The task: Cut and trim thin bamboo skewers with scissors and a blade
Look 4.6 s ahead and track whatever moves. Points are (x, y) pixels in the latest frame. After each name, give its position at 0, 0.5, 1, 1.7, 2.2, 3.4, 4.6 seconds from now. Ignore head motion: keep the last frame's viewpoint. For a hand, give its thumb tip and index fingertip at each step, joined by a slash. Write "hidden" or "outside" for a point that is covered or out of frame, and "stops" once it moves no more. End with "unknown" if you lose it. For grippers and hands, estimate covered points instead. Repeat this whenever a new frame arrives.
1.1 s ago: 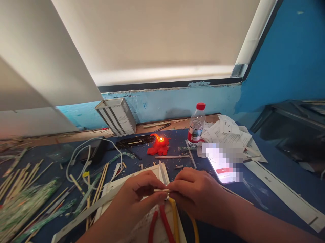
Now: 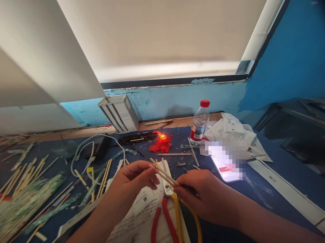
bunch of short bamboo skewers: (167, 177) (162, 180) (160, 177) (154, 188) (155, 189) (157, 191) (148, 193)
single long bamboo skewer: (185, 189) (182, 193) (179, 170) (179, 158) (179, 159) (180, 158) (225, 185)
left hand: (157, 169)/(157, 173) (157, 166)/(156, 166) (150, 158)/(149, 159) (141, 154)/(144, 155) (143, 156)/(144, 157) (145, 157)/(146, 158) (150, 161)/(149, 165)
right hand: (178, 193)/(178, 199) (176, 200)/(182, 204) (181, 171)/(185, 188) (183, 166)/(170, 153) (183, 168)/(171, 154) (181, 164)/(170, 153) (174, 209)/(180, 202)

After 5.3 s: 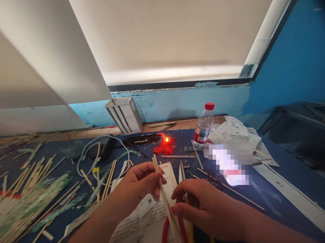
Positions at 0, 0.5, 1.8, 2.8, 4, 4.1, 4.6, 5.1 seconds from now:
bunch of short bamboo skewers: (165, 196) (166, 189) (156, 174) (159, 182) (169, 196) (169, 196) (171, 194) (172, 195)
scissors with red and yellow handles: (182, 206) (183, 202) (184, 202) (194, 208) (200, 209) stops
left hand: (165, 173)/(164, 175) (165, 184)/(168, 181) (157, 162)/(156, 165) (167, 170)/(162, 183) (180, 211)/(179, 205) (178, 206)/(177, 206) (177, 192)/(176, 188) (175, 191)/(168, 203)
right hand: (174, 211)/(177, 211) (177, 224)/(177, 232) (178, 235)/(171, 223) (185, 221)/(192, 215) (176, 222)/(187, 236) (176, 222)/(187, 235) (179, 227)/(183, 236) (178, 218)/(187, 223)

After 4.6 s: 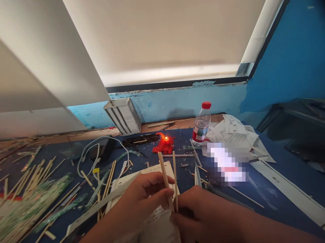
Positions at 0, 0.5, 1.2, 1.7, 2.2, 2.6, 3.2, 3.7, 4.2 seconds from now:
bunch of short bamboo skewers: (170, 192) (171, 193) (166, 203) (165, 197) (164, 190) (165, 185) (159, 181) (161, 185) (164, 184)
left hand: (175, 190)/(174, 186) (174, 189)/(167, 201) (166, 185)/(156, 197) (168, 188)/(166, 200) (175, 193)/(168, 201) (175, 186)/(170, 195) (166, 169)/(167, 169) (168, 174)/(166, 193) (168, 176)/(163, 192)
right hand: (178, 224)/(182, 232) (177, 215)/(185, 219) (175, 212)/(176, 211) (177, 212)/(169, 209) (174, 209)/(166, 195) (174, 196)/(169, 191) (176, 206)/(173, 213) (173, 217)/(171, 206) (178, 198)/(179, 198)

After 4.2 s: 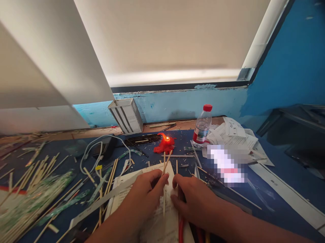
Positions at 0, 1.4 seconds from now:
bunch of short bamboo skewers: (165, 182) (172, 176)
left hand: (169, 174)/(164, 190) (172, 182)/(173, 187)
right hand: (178, 196)/(179, 197) (169, 188)/(177, 179)

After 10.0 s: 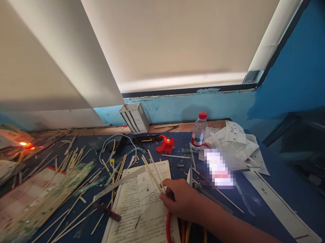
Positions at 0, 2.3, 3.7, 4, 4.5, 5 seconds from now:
bunch of short bamboo skewers: (156, 179) (138, 215) stops
small roll of tape: hidden (90, 173) (69, 179) (71, 179) (90, 162) (88, 167)
right hand: (164, 198)/(164, 197) (89, 177)/(96, 170) (85, 182)/(89, 174) (88, 179)/(91, 172) (96, 161)/(100, 155) (156, 178)/(158, 176)

